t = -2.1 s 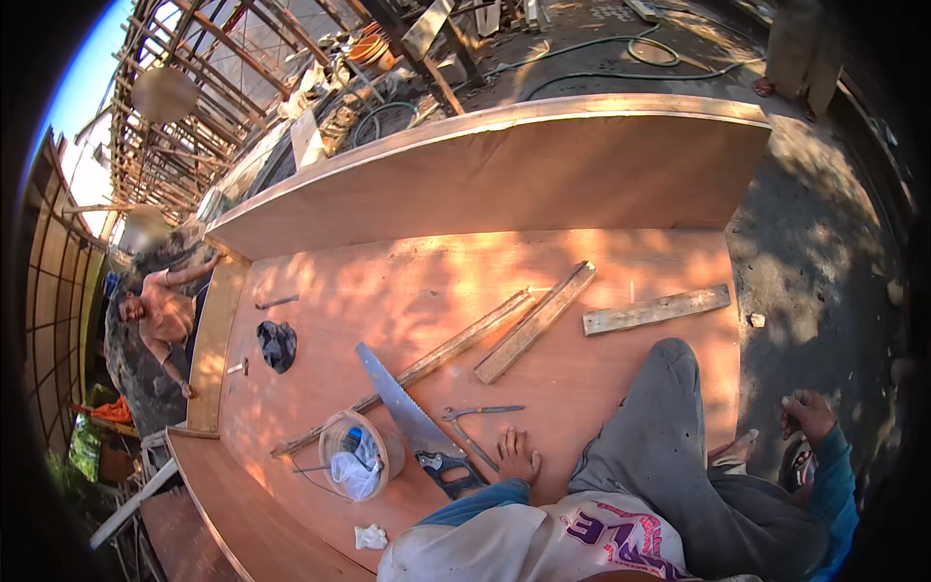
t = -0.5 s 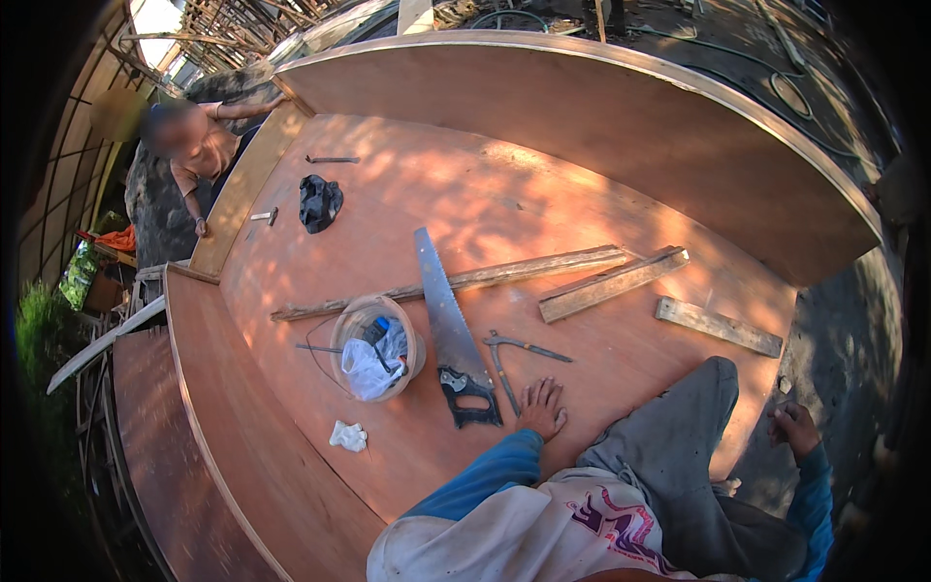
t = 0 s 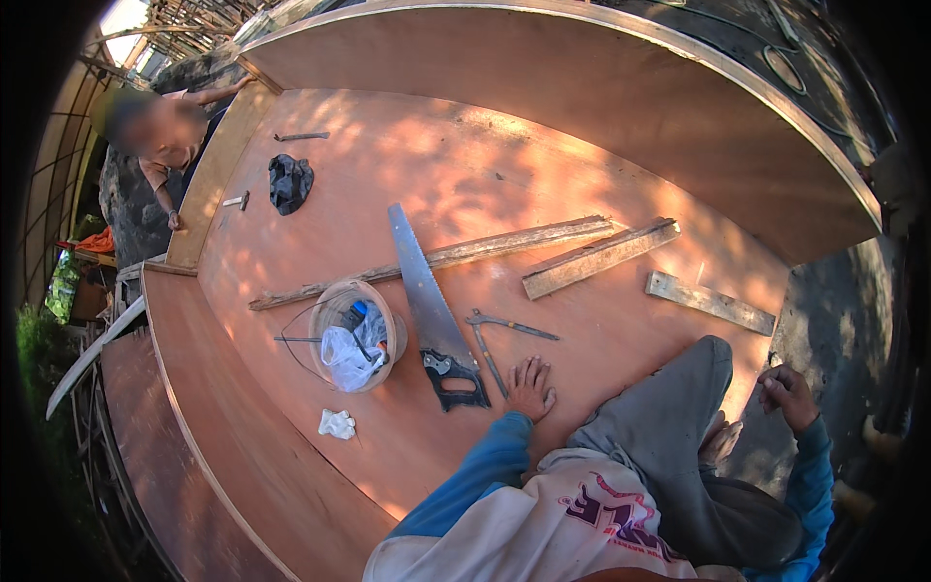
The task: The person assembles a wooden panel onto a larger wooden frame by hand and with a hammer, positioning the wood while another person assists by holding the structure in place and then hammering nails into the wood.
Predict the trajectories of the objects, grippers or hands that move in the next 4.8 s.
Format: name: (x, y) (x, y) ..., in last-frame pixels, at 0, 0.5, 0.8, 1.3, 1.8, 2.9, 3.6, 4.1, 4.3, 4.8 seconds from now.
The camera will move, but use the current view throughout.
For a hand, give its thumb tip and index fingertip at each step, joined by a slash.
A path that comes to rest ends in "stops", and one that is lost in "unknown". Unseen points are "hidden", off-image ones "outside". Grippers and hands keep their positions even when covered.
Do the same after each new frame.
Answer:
left hand: (553, 392)/(547, 365) (554, 398)/(548, 372) (557, 405)/(553, 380) (551, 393)/(544, 367) (588, 513)/(581, 499) (411, 352)/(426, 359) (331, 144)/(353, 176) (259, 97)/(274, 109) (258, 107)/(274, 116) (217, 111)/(218, 116)
right hand: (770, 382)/(765, 385) (793, 410)/(796, 398) (818, 455)/(821, 437) (793, 472)/(793, 461) (756, 474)/(768, 439) (579, 95)/(591, 108) (334, 9)/(357, 9) (351, 20)/(365, 22) (315, 27)/(330, 25) (256, 48)/(271, 43)

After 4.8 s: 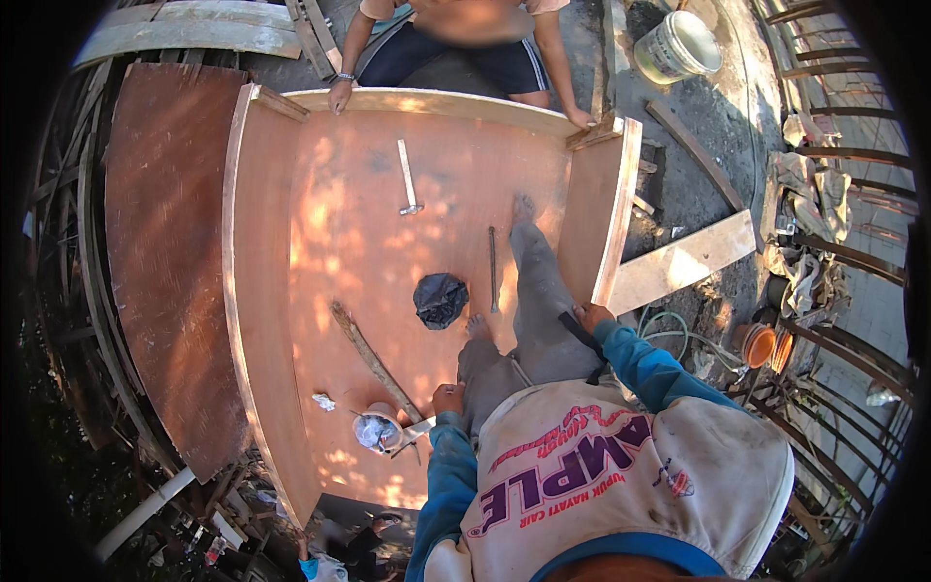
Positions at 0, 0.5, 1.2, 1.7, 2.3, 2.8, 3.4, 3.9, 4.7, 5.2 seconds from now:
black plastic bag of nails: (441, 300) (441, 300) hidden hidden (364, 185) (372, 168) stops
short plywood end panel: (432, 103) (432, 103) (421, 103) (422, 100) (432, 102) (435, 103) (459, 106) (468, 113) (476, 131) (456, 108)
left hand: (464, 382)/(458, 392) (486, 319)/(481, 328) (438, 311)/(443, 317) (398, 304)/(403, 307) (357, 182)/(362, 181) (405, 169)/(381, 169) (389, 96)/(382, 88) (385, 88)/(377, 88) (445, 123)/(456, 116) (394, 93)/(386, 84)
right hand: (575, 309)/(583, 312) (580, 182)/(584, 180) (498, 106)/(499, 88) (486, 104)/(494, 99) (482, 104)/(488, 98) (484, 104)/(493, 98) (472, 106)/(482, 99) (472, 108)/(480, 102) (478, 111)/(482, 106) (473, 104)/(486, 101)

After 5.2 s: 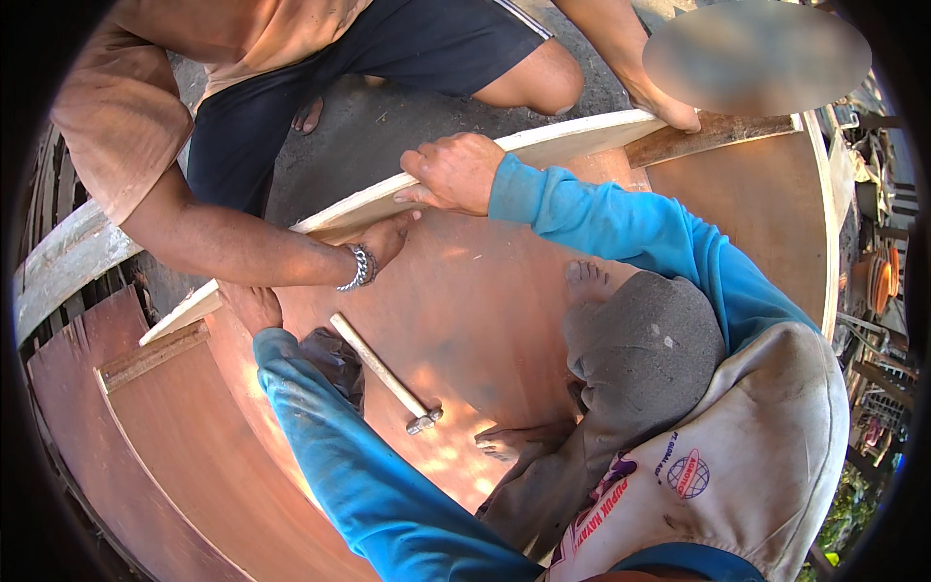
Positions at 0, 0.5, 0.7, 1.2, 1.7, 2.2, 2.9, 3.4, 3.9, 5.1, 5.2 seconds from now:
short plywood end panel: (393, 199) (383, 200) (378, 202) (364, 216) (348, 226) (355, 221) (348, 222) (348, 223) (330, 238) hidden hidden
left hand: (254, 264)/(237, 252) (281, 274)/(242, 257) (282, 276)/(241, 257) (288, 278)/(243, 255) (350, 277)/(312, 286) (428, 250)/(406, 232) (409, 259)/(390, 239) (421, 248)/(404, 229) (399, 256)/(371, 246) unknown

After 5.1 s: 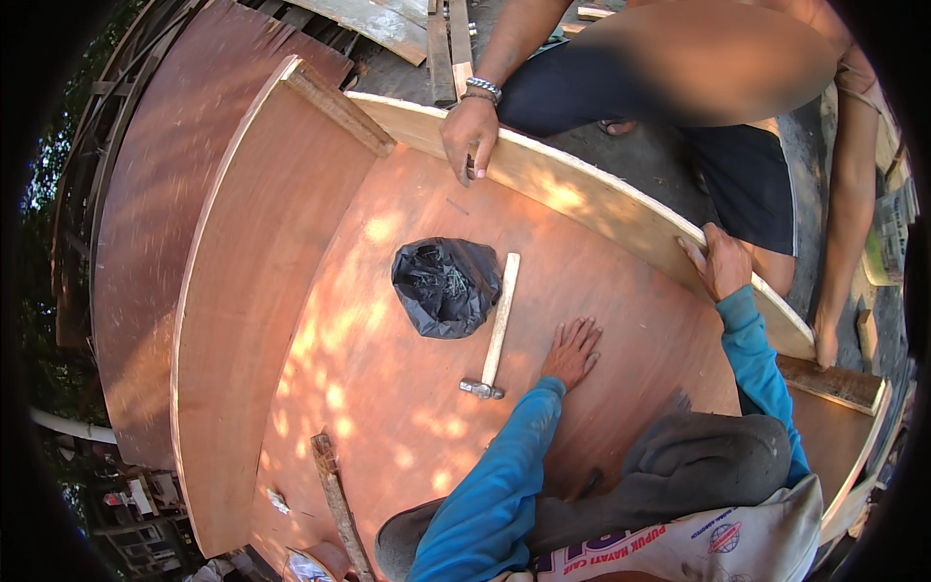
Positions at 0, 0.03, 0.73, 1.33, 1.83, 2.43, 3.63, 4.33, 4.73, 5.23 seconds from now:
short plywood end panel: hidden hidden (588, 197) (662, 224) (673, 234) (663, 226) (705, 288) (704, 288) (714, 286) (709, 265)

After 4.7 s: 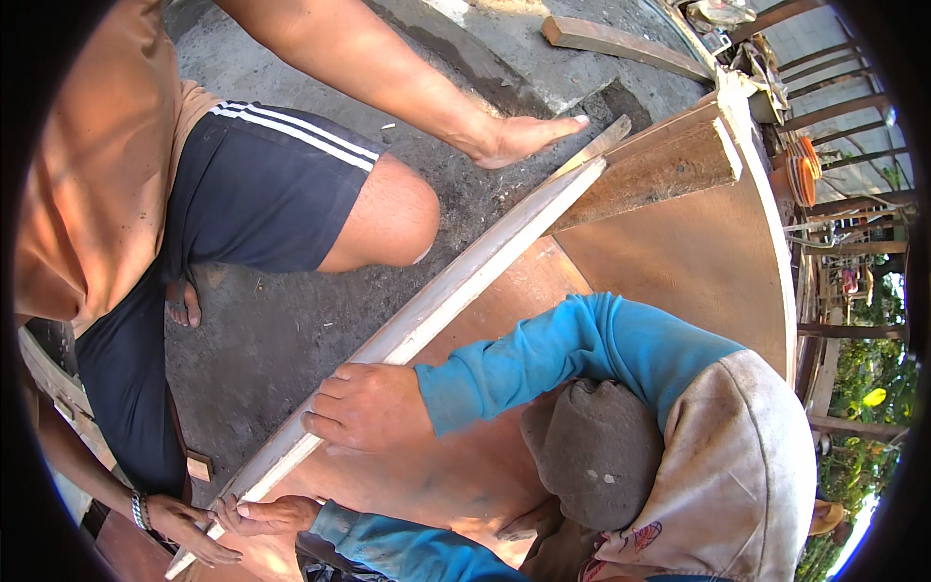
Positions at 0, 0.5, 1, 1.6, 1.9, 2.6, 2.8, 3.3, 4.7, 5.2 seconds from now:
wooden-handled hammer: (385, 525) (385, 525) (385, 525) (385, 525) (385, 525) (385, 525) (385, 525) (385, 525) (376, 510) (426, 463)
short plywood end panel: (396, 340) (360, 343) (345, 355) (339, 352) (342, 347) (287, 423) (277, 419) (271, 424) (286, 417) (286, 417)
left hand: (240, 509)/(228, 495) (242, 497)/(231, 487) (242, 493)/(235, 484) (249, 492)/(229, 483) (251, 491)/(230, 480) (314, 525)/(293, 529) (331, 546)/(330, 544) (348, 529)/(336, 532) (403, 513)/(400, 521) (453, 466)/(448, 473)
right hand: (344, 444)/(324, 418) (340, 428)/(331, 405) (341, 426)/(322, 399) (332, 422)/(324, 397) (336, 419)/(328, 394) (331, 411)/(313, 391) (331, 399)/(315, 378) (325, 397)/(311, 372) (380, 468)/(357, 482) (445, 462)/(426, 477)

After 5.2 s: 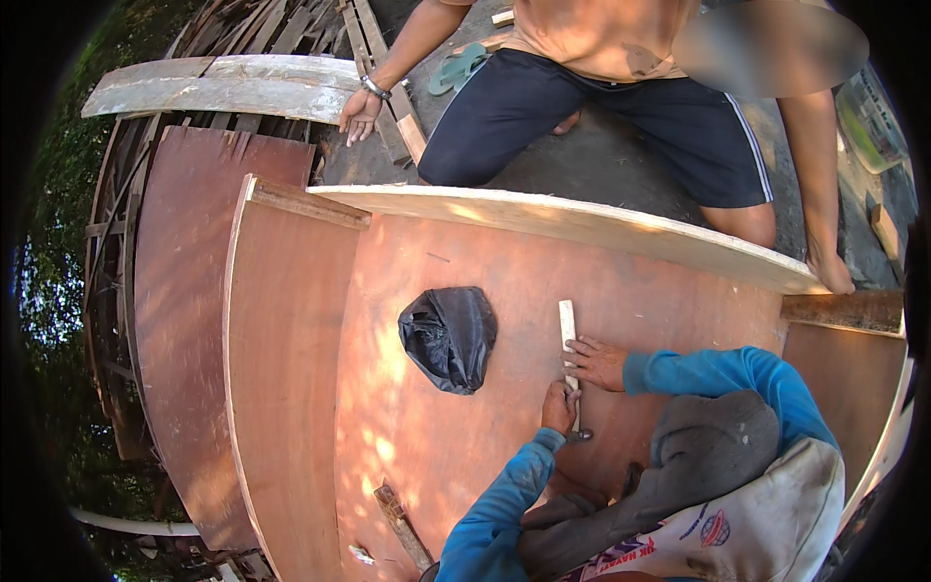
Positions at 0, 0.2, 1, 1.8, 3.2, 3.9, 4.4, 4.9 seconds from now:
wooden-handled hammer: (570, 368) (598, 376) (609, 396) (613, 393) (614, 393) (613, 394) (609, 401) (609, 401)
short plywood end panel: (575, 224) (575, 224) (575, 224) (575, 224) (575, 224) (575, 224) (566, 224) (554, 215)
left hand: (578, 392)/(569, 392) (595, 396)/(585, 397) (547, 368)/(543, 371) (552, 371)/(557, 359) (555, 367)/(558, 360) (551, 364)/(554, 357) (429, 321)/(436, 317) (391, 420)/(398, 418)
right hand: (590, 376)/(569, 369) (597, 383)/(582, 380) (621, 395)/(611, 388) (623, 396)/(611, 387) (625, 395)/(614, 386) (621, 391)/(610, 384) (610, 216)/(610, 186) (615, 226)/(637, 209)

